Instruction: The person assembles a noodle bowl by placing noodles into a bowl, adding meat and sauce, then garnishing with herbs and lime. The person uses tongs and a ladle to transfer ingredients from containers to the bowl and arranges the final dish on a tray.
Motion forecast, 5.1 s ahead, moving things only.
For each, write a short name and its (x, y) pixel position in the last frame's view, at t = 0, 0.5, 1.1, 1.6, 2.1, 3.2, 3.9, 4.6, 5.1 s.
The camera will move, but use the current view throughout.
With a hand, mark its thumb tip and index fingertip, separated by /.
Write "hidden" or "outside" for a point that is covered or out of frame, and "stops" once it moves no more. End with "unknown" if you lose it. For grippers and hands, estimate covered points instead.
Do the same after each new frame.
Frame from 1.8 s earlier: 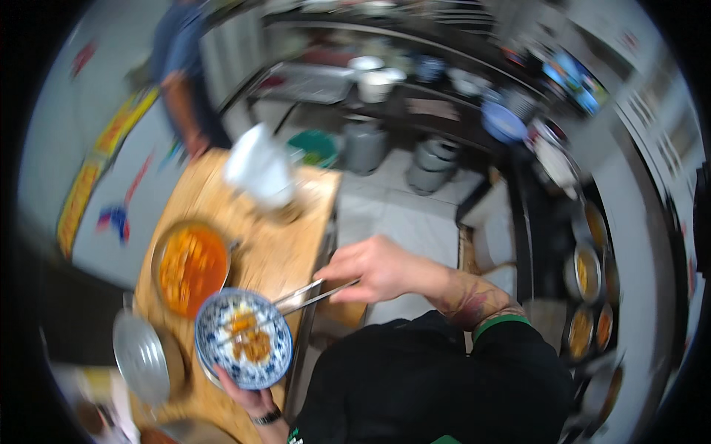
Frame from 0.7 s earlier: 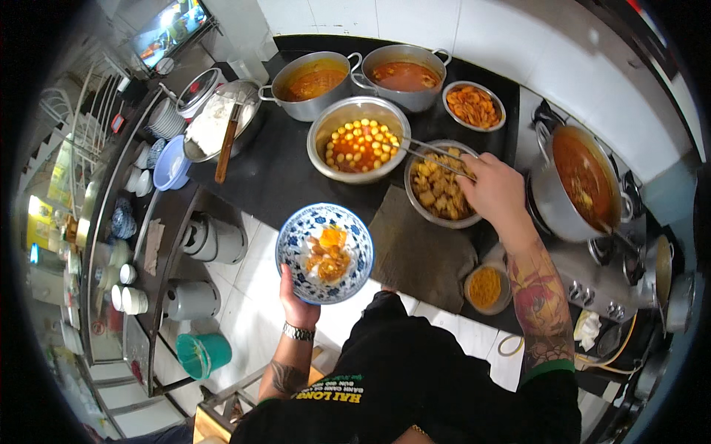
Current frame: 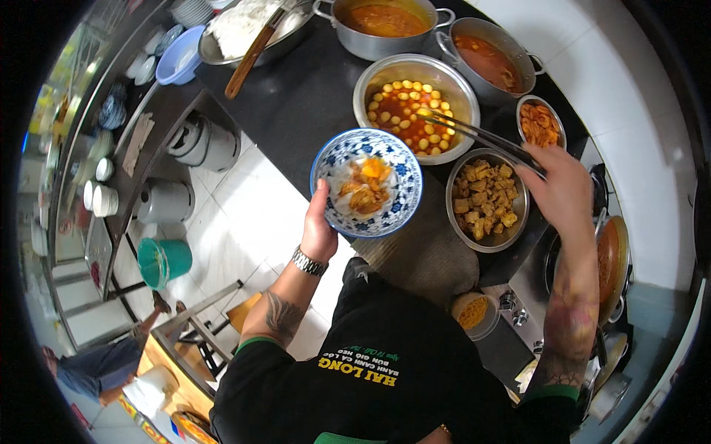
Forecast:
blue-and-white patterned noodle bowl: (367, 183) (376, 188) (342, 181) (381, 196) (493, 293) (567, 275) (585, 285) (594, 285) (582, 271)
metal tongs: (484, 138) (418, 221) (504, 188) (475, 238) hidden hidden hidden hidden hidden
yellow quail egg: (423, 113) (343, 200) (318, 199) (354, 202) (471, 300) (553, 269) (569, 279) (578, 278) (567, 268)
long black-handled ladle: (600, 335) (600, 335) (600, 335) (600, 335) (603, 322) (621, 321) (629, 334) (629, 339) (610, 322)
left hand: (319, 181)/(343, 171) (322, 174)/(353, 169) (288, 186)/(313, 173) (327, 177)/(361, 172) (482, 276)/(495, 266) (575, 240)/(568, 242) (594, 256)/(583, 256) (603, 255)/(594, 255) (591, 243)/(582, 240)
right hand: (524, 170)/(529, 146) (494, 259)/(494, 223) (506, 241)/(520, 231) (454, 257)/(478, 246) (603, 333)/(603, 323) (616, 347)/(623, 345) (638, 391)/(644, 383) (603, 407)/(611, 412) (599, 356)/(606, 354)

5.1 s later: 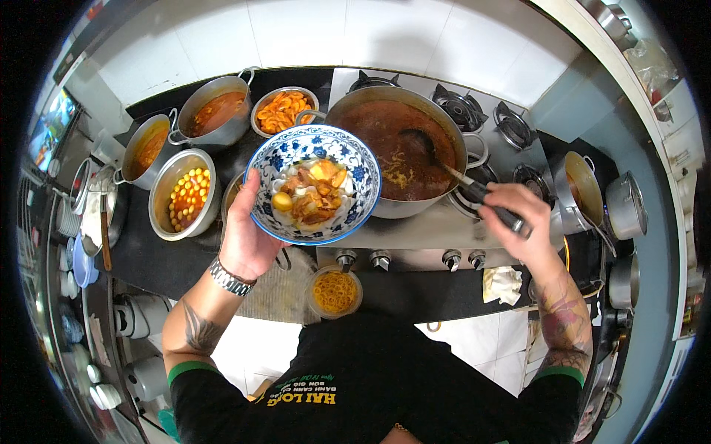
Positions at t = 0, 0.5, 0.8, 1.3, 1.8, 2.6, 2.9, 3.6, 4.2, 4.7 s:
blue-and-white patterned noodle bowl: (312, 184) (324, 181) (333, 180) (339, 197) (339, 203) (315, 233) (263, 311) (163, 418) (119, 413) (95, 412)
yellow quail egg: (282, 201) (291, 196) (301, 193) (305, 205) (305, 210) (289, 248) (258, 326) (176, 427) (135, 425) (108, 423)
long black-handled ladle: (455, 174) (503, 149) (499, 145) (452, 171) (454, 193) (489, 172) (486, 181) (491, 156) hidden hidden
left hand: (251, 170)/(288, 167) (260, 162)/(300, 163) (273, 156)/(313, 162) (273, 166)/(316, 168) (269, 173)/(315, 171) (257, 230)/(294, 214) (227, 319)/(252, 294) (163, 431)/(167, 410) (130, 434)/(128, 415) (108, 434)/(106, 419)
right hand: (489, 213)/(491, 203) (570, 155)/(571, 150) (605, 155)/(600, 143) (560, 238)/(575, 213) (541, 310)/(574, 293) (534, 215)/(544, 204) (517, 191)/(521, 184) (513, 160)/(507, 164) (120, 360)/(122, 357) (92, 393)/(100, 397)

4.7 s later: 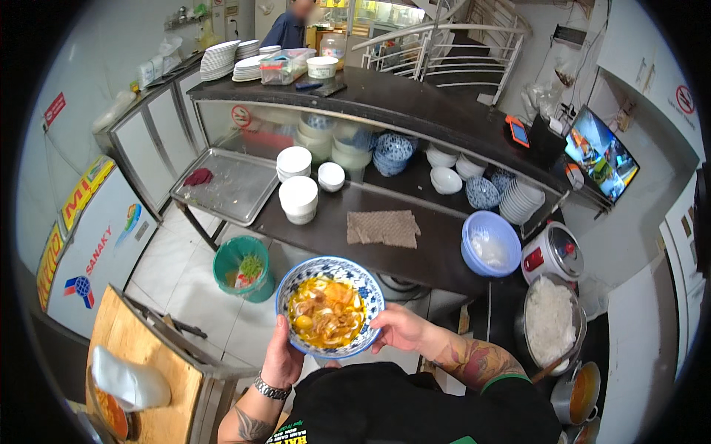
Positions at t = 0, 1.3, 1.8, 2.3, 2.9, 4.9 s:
blue-and-white patterned noodle bowl: (330, 307) (433, 100) (424, 98) stops
rectangular steel tray: hidden hidden (156, 78) (156, 78) (156, 78) (213, 39)
left hand: (279, 317)/(305, 304) (198, 261)/(210, 264) (121, 239)/(130, 239) (100, 208)/(105, 211) (120, 148)/(122, 151) (194, 37)/(194, 38)
right hand: (372, 320)/(354, 319) (445, 101)/(439, 106) (245, 152)/(248, 151) (170, 173)/(172, 173) (162, 135)/(165, 134) (264, 49)/(265, 51)

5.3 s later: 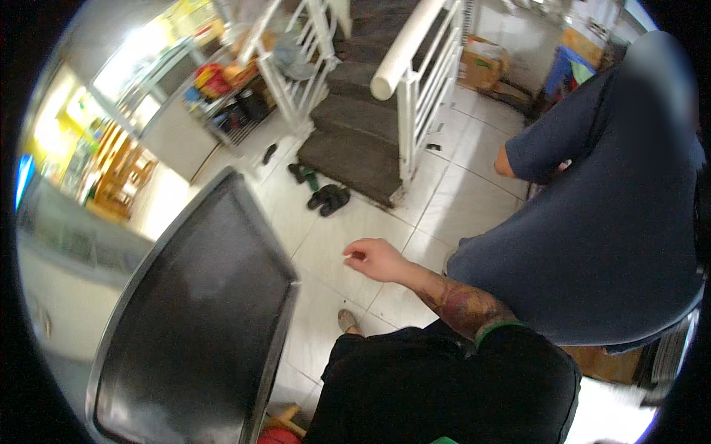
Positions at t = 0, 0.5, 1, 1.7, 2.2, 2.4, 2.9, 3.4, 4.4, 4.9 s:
blue-and-white patterned noodle bowl: (670, 156) (670, 156) (670, 156) (670, 156) (670, 156) (670, 156) (670, 168) (664, 142) (616, 129) (618, 128)
rectangular steel tray: (194, 322) (414, 11) (538, 92) (563, 167) (574, 178) (560, 191) (562, 185) (568, 184) (614, 124) (614, 124)
left hand: outside outside (521, 56)/(519, 58) (565, 118)/(564, 120) (580, 141)/(581, 147) (630, 120)/(632, 133) (668, 164)/(667, 170) (659, 131)/(659, 142) (607, 111)/(613, 126) (610, 113)/(615, 128)
right hand: (349, 264)/(348, 256) (442, 207)/(446, 206) (480, 201)/(484, 206) (542, 184)/(535, 184) (541, 202)/(536, 197) (538, 202)/(532, 198) (537, 187)/(532, 185) (543, 184)/(535, 180) (685, 219)/(688, 227) (671, 228)/(672, 239)

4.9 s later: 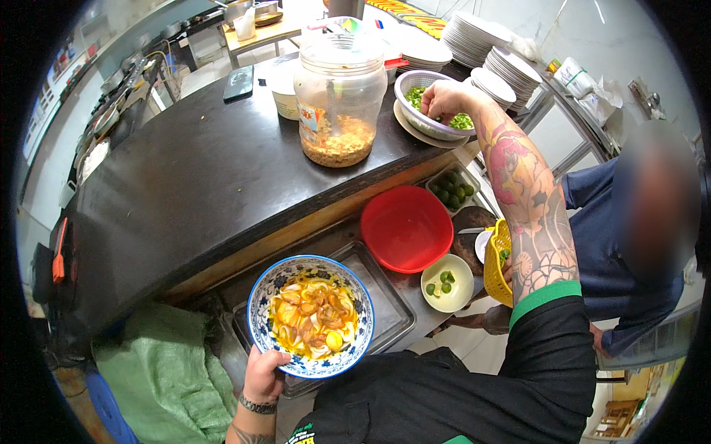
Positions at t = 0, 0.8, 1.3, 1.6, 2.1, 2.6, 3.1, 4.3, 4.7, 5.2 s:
blue-and-white patterned noodle bowl: (311, 316) (315, 313) (311, 319) (309, 321) (310, 311) (314, 312) (319, 310) (300, 321) (296, 343) (319, 328)
yellow quail egg: (334, 341) (340, 336) (340, 340) (339, 341) (339, 335) (342, 336) (344, 334) (339, 337) (338, 355) (345, 338)
pinch of chopped scallions: hidden (425, 82) (309, 287) (289, 302) (317, 305) (320, 305) (325, 305) (306, 308) (306, 324) (326, 318)
pinch of crushed peanuts: hidden hidden hidden hidden hidden hidden hidden (316, 264) (296, 352) (329, 323)
left hand: (287, 356)/(285, 319) (292, 349)/(295, 328) (295, 347)/(304, 335) (294, 349)/(304, 337) (290, 346)/(295, 324) (301, 350)/(304, 321) (310, 342)/(311, 314) (296, 352)/(298, 326) (296, 365)/(300, 342) (318, 349)/(315, 333)
right hand: (429, 119)/(423, 112) (420, 79)/(415, 78) (317, 283)/(303, 285) (305, 299)/(288, 296) (330, 43)/(317, 37) (422, 108)/(396, 109) (431, 98)/(409, 100) (335, 240)/(319, 242) (309, 340)/(297, 336) (364, 353)/(366, 346)

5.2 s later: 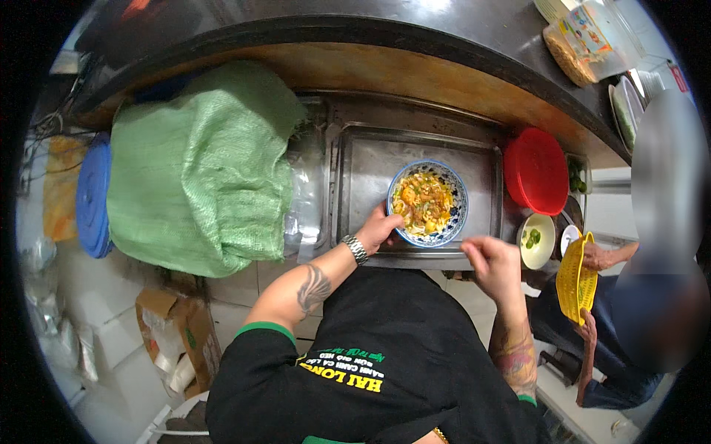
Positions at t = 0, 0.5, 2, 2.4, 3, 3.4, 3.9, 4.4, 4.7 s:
white plate: hidden hidden (669, 139) (666, 98) (592, 105) (265, 209) (346, 217) (226, 261) (221, 197)
green woven sack: (202, 175) (202, 175) (202, 175) (202, 175) (202, 175) (186, 181) (201, 164) (191, 168) (195, 160)
left hand: (403, 221)/(402, 205) (411, 199)/(392, 188) (324, 292)/(327, 289) (328, 291)/(305, 286) (189, 226)/(188, 224) (168, 200)/(146, 164) (257, 202)/(261, 200) (233, 195)/(227, 146) (170, 226)/(164, 204)
right hand: (466, 247)/(469, 243) (478, 246)/(478, 240) (668, 136)/(668, 137) (672, 126)/(674, 132) (656, 99)/(656, 91) (285, 217)/(297, 210) (372, 230)/(378, 223) (242, 262)/(245, 252) (233, 203)/(241, 191)

